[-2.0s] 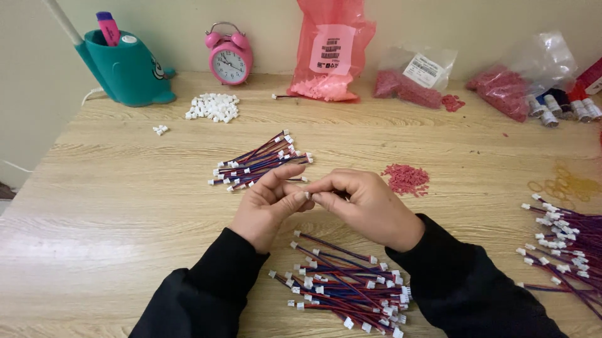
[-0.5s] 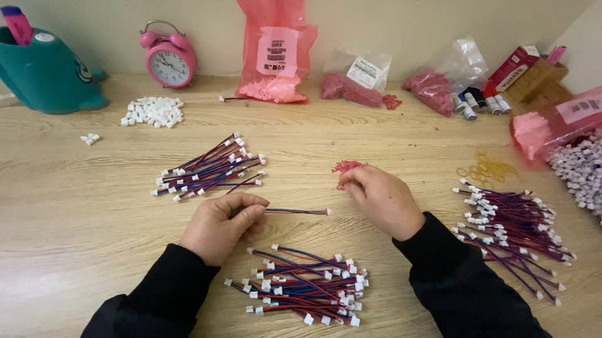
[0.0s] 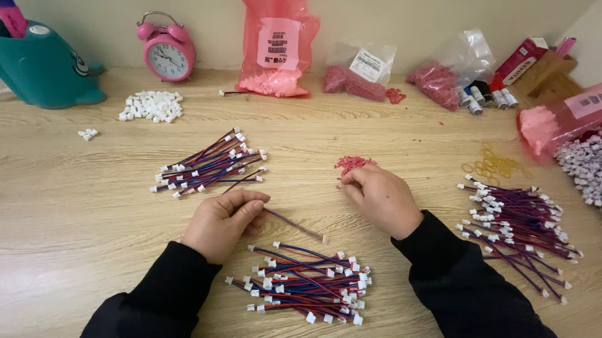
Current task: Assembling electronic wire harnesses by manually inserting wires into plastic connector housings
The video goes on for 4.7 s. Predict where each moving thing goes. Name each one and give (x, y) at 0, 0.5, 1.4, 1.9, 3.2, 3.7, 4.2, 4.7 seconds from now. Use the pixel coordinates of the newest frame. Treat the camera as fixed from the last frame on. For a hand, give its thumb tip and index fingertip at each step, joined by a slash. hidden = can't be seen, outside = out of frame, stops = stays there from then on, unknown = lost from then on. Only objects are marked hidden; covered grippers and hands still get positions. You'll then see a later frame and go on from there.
red and blue wire harness with white connectors: (292, 223) (294, 214) (265, 190) (273, 187) (288, 193) (233, 186) stops
red and blue wire harness with white connectors: hidden hidden hidden hidden hidden (301, 251) (304, 218) (294, 197)
left hand: (258, 202)/(265, 198) (262, 199)/(263, 194) (246, 186)/(248, 181) (251, 186)/(248, 179) (258, 193)/(254, 178) (195, 176)/(194, 165) (270, 212)/(274, 204) (261, 200)/(262, 191)
right hand: (346, 188)/(344, 184) (331, 177)/(336, 180) (261, 193)/(257, 184) (256, 188)/(253, 185) (263, 197)/(255, 192) (295, 252)/(301, 245) (307, 206)/(305, 204) (340, 178)/(344, 177)

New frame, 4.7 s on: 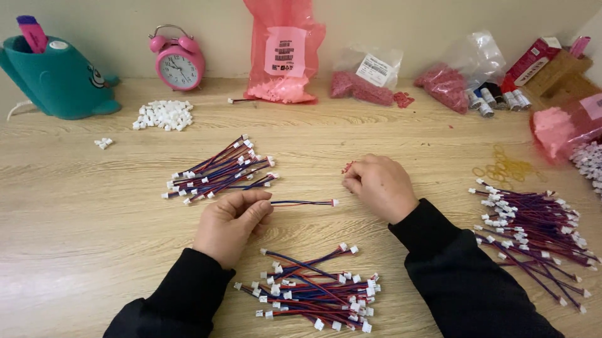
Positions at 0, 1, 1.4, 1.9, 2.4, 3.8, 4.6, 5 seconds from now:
red and blue wire harness with white connectors: (301, 202) (278, 197) (277, 195) (278, 192) (294, 196) (291, 197) (299, 197) (299, 200)
left hand: (268, 205)/(269, 196) (269, 196)/(267, 191) (263, 196)/(264, 191) (260, 195)/(261, 188) (261, 193)/(263, 190) (268, 197)/(264, 184) (265, 197)/(261, 181) (272, 198)/(268, 180)
right hand: (348, 182)/(352, 181) (277, 196)/(271, 189) (278, 192)/(275, 189) (280, 200)/(279, 184) (275, 196)/(271, 194) (270, 203)/(265, 200) (273, 199)/(264, 196) (275, 203)/(264, 197)

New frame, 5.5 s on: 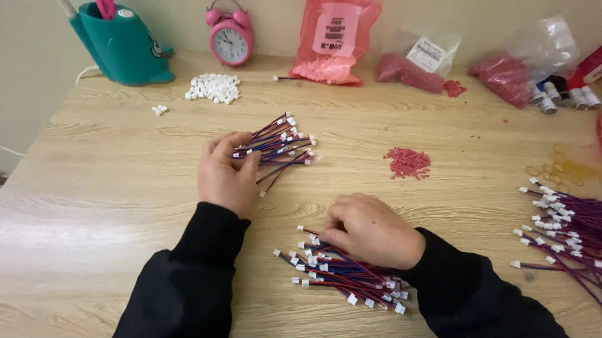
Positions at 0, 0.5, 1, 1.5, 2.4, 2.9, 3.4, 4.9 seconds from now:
red and blue wire harness with white connectors: (325, 237) (351, 208) (344, 196) (338, 174) (324, 173) (329, 169) (334, 171) (335, 178)
left hand: (255, 154)/(248, 135) (316, 193)/(320, 189) (308, 185)/(312, 181) (303, 177)/(308, 171) (305, 173)/(303, 161) stops
right hand: (320, 234)/(332, 231) (386, 153)/(383, 152) (380, 154)/(386, 155) (357, 147)/(352, 135) (308, 171)/(305, 169) (307, 173)/(306, 165) (308, 174)/(309, 167) (309, 174)/(306, 172)

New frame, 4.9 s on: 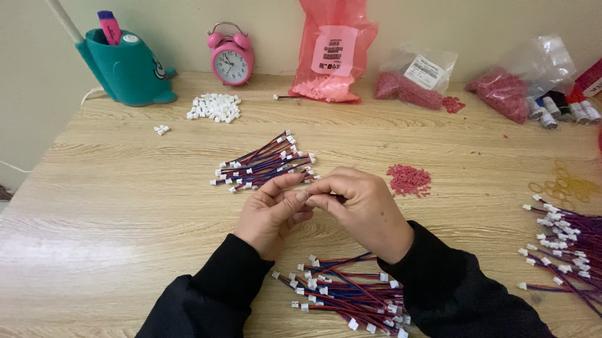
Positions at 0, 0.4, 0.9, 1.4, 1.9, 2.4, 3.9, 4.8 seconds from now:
red and blue wire harness with white connectors: (336, 197) (336, 194) (335, 196) (334, 198) (332, 198) (280, 192) (280, 192) hidden
red and blue wire harness with white connectors: hidden hidden hidden hidden hidden (340, 270) (344, 222) (310, 201)
left hand: (306, 193)/(302, 178) (300, 194)/(297, 177) (301, 194)/(297, 175) (302, 195)/(297, 173) (303, 195)/(301, 177) (260, 180)/(252, 161) (311, 218)/(313, 209) (297, 200)/(297, 193)
right hand: (309, 197)/(306, 194) (309, 193)/(306, 190) (308, 195)/(303, 191) (306, 198)/(302, 193) (311, 198)/(300, 194) (336, 271)/(345, 266) (390, 190)/(394, 189) (315, 196)/(307, 193)

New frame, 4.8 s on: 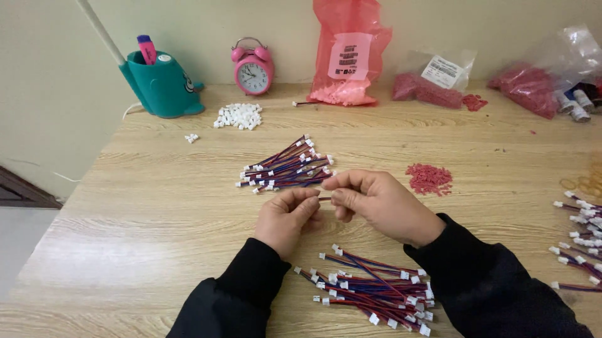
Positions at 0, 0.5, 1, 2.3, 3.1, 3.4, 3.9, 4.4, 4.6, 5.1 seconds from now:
red and blue wire harness with white connectors: (328, 199) (330, 194) (350, 188) (350, 204) (303, 192) stops
red and blue wire harness with white connectors: hidden hidden hidden hidden (363, 261) (364, 236) (361, 225) (359, 216) stops
left hand: (316, 200)/(316, 193) (315, 199)/(316, 192) (315, 201)/(313, 186) (319, 204)/(314, 183) (275, 180)/(266, 161) (345, 230)/(347, 219) (326, 211)/(325, 216) (325, 213)/(330, 211) stops
right hand: (333, 194)/(326, 192) (333, 196)/(329, 189) (330, 196)/(326, 189) (329, 207)/(323, 204) (352, 267)/(364, 258) (362, 237)/(369, 238) (420, 189)/(416, 186) (422, 195)/(420, 191) (417, 195)/(414, 191) (413, 198)/(415, 194)

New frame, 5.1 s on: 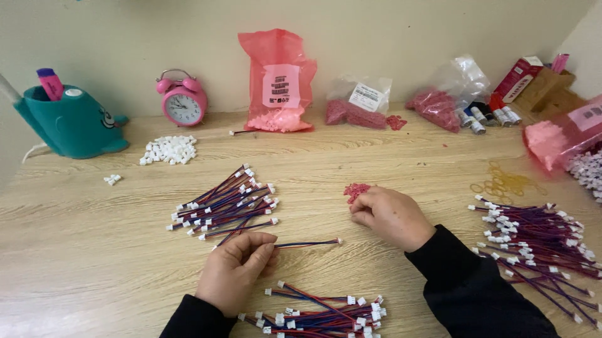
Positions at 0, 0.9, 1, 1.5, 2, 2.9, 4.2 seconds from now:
red and blue wire harness with white connectors: (306, 243) (304, 243) (304, 242) (305, 242) (309, 238) (294, 231) (301, 230)
left hand: (271, 246)/(276, 243) (270, 246)/(273, 243) (268, 247)/(271, 242) (269, 248)/(272, 243) (275, 241)/(279, 238) (283, 230)/(285, 226) (281, 230)/(274, 216)
right hand: (354, 218)/(356, 214) (360, 213)/(358, 211) (363, 216)/(359, 212) (374, 221)/(374, 219) (370, 220)/(377, 224) (301, 231)/(296, 224) (282, 235)/(282, 233)

